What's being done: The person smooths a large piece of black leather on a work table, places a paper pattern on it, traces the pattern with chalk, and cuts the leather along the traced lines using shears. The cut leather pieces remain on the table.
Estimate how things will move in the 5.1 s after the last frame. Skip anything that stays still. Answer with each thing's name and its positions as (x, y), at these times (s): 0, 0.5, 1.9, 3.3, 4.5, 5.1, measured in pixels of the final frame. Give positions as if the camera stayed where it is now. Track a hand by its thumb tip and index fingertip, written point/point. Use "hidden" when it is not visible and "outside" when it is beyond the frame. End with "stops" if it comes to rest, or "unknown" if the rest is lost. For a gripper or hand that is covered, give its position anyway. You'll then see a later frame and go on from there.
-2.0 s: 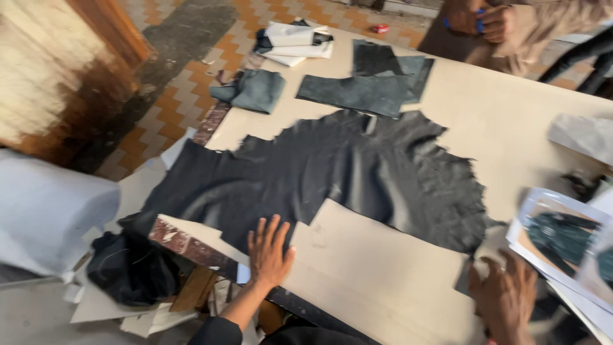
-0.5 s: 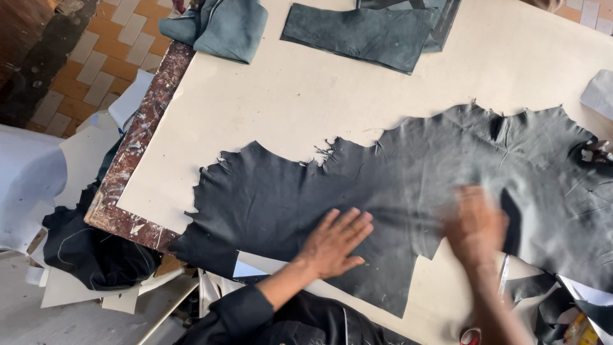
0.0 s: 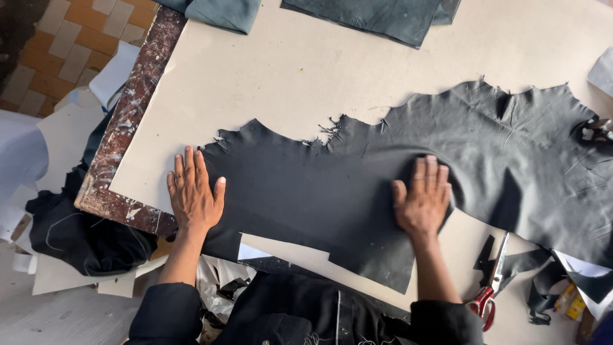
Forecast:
large black leather piece: (402, 168) (397, 177) (453, 154) (414, 168) (394, 156) (381, 162)
left hand: (222, 179)/(195, 153) (220, 180)/(198, 155) (242, 183)/(213, 164) (214, 190)/(194, 172) (242, 162)/(232, 154) (231, 138)/(214, 129)
right hand: (395, 181)/(423, 158) (313, 247)/(326, 211) (433, 174)/(460, 146) (238, 199)/(229, 162) (401, 221)/(433, 206) (246, 196)/(253, 161)

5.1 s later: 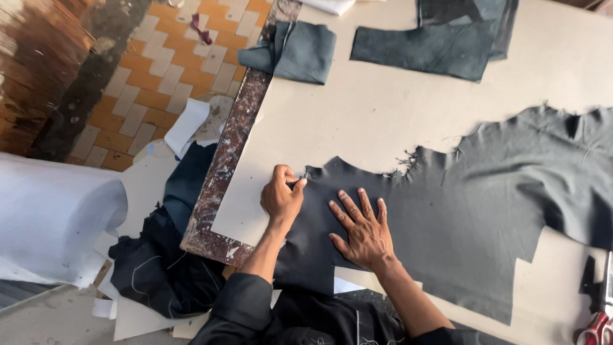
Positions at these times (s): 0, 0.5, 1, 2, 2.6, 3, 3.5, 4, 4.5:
large black leather piece: (469, 192) (476, 196) (498, 197) (547, 180) (553, 189) (594, 199) (589, 203) stops
left hand: (305, 180)/(289, 173) (363, 222)/(358, 190) (377, 215)/(349, 181) (543, 257)/(524, 213) (548, 260)/(526, 214) (507, 251)/(496, 212) (434, 228)/(403, 201) (451, 234)/(414, 209) (457, 235)/(430, 208)
right hand: (330, 235)/(331, 200) (350, 234)/(363, 200) (476, 258)/(507, 237) outside outside outside outside outside outside

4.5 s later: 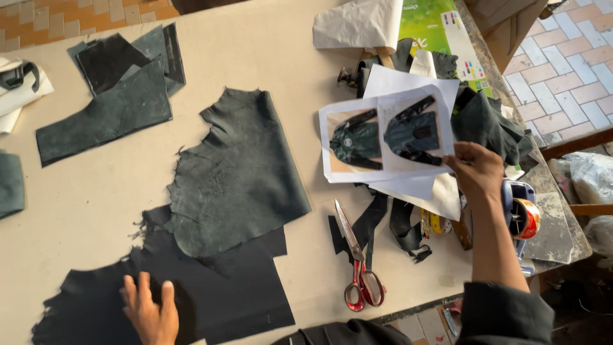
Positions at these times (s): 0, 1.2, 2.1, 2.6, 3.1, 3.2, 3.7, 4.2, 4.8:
jacket photo printout: (385, 134) (376, 129) (328, 189) (393, 180) (304, 184) (282, 198) (309, 240) (244, 250) (303, 148)
blank white paper sheet: (402, 81) (402, 81) (402, 81) (342, 112) (246, 152) (222, 174) (273, 243) hidden hidden
left hand: (171, 282)/(143, 270) (167, 289)/(168, 284) (248, 187)/(254, 184) (313, 146)/(293, 99) (259, 226)/(267, 213) (265, 256)/(270, 246) (241, 279)/(223, 261) (178, 308)/(186, 303) (182, 296)/(205, 293)
right hand: (448, 159)/(453, 149) (401, 184)/(402, 186) (369, 223)/(369, 212) (414, 228)/(417, 217) (345, 220)/(348, 208) (329, 231)/(328, 217) (298, 270)/(301, 263) (262, 313)/(264, 299) (325, 227)/(319, 214)

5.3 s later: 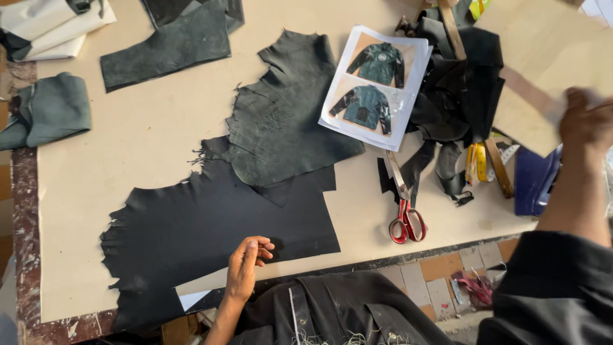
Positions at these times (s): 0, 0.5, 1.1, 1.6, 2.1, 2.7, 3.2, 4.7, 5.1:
creased white paper pattern: (546, 67) (552, 77) (265, 185) (279, 193) (243, 195) (196, 193) (172, 197) (179, 205) (182, 210)
red-handled shears: (403, 201) (403, 201) (403, 201) (403, 201) (415, 189) (424, 199) (274, 288) (263, 289) (250, 291)
left hand: (252, 242)/(269, 243) (287, 225)/(294, 227) (214, 223)/(209, 206) (206, 216)/(202, 213) (190, 243)/(180, 226) (161, 259)/(139, 238) (146, 255)/(118, 231) (134, 250)/(110, 227) (151, 261)/(140, 236)
right hand: (578, 97)/(575, 103) (586, 134)/(583, 131) (325, 172)/(324, 162) (350, 175)/(359, 167) (417, 224)/(430, 209) (405, 212)/(407, 221) (294, 310)/(306, 313) (281, 301)/(290, 316) (275, 299)/(282, 314)

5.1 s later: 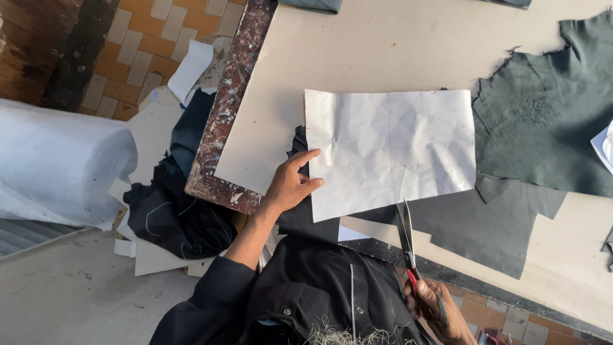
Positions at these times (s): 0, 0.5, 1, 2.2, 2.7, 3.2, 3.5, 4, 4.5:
creased white paper pattern: (391, 151) (393, 151) (409, 155) stops
red-handled shears: (410, 264) (408, 252) (404, 244) (511, 241) (570, 242) stops
yellow utility knife: outside outside outside outside outside outside (562, 253) (426, 189) (428, 189)
left hand: (321, 179)/(319, 150) (388, 160)/(392, 124) (397, 166)/(400, 131) (386, 161)/(394, 133) (388, 172)/(398, 147) (406, 182)/(417, 157) (395, 179)/(406, 151) stops
right hand: (420, 281)/(406, 294) (404, 272)/(399, 282) (396, 264)/(395, 281) (475, 265)/(486, 279) outside unknown

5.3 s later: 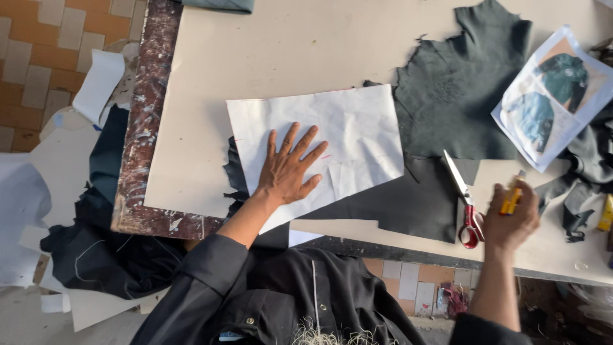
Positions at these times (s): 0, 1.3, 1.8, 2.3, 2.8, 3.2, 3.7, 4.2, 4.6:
large black leather piece: (417, 139) (415, 127) (386, 115) stops
creased white paper pattern: (319, 150) (337, 153) (330, 159) (392, 197) (385, 213) (373, 176) (341, 178) (330, 169) (349, 167)
red-handled shears: (466, 203) (466, 203) (463, 207) (477, 204) (485, 208) stops
yellow utility knife: (512, 195) (535, 184) stops
left hand: (320, 178)/(326, 144) (339, 200)/(325, 161) (323, 215)/(317, 169) (363, 233)/(379, 212) (360, 228)/(376, 224) (279, 154)/(284, 130) (299, 196)/(302, 165) (290, 190)/(290, 159) (313, 189)/(321, 160)
right hand: (499, 188)/(515, 186) (479, 123)/(501, 105) (461, 237)/(471, 222) (475, 229)/(487, 222) (395, 175)/(353, 148) (428, 157)/(440, 148) (394, 186)/(399, 185) (385, 178)/(399, 188) (414, 168)/(423, 163)

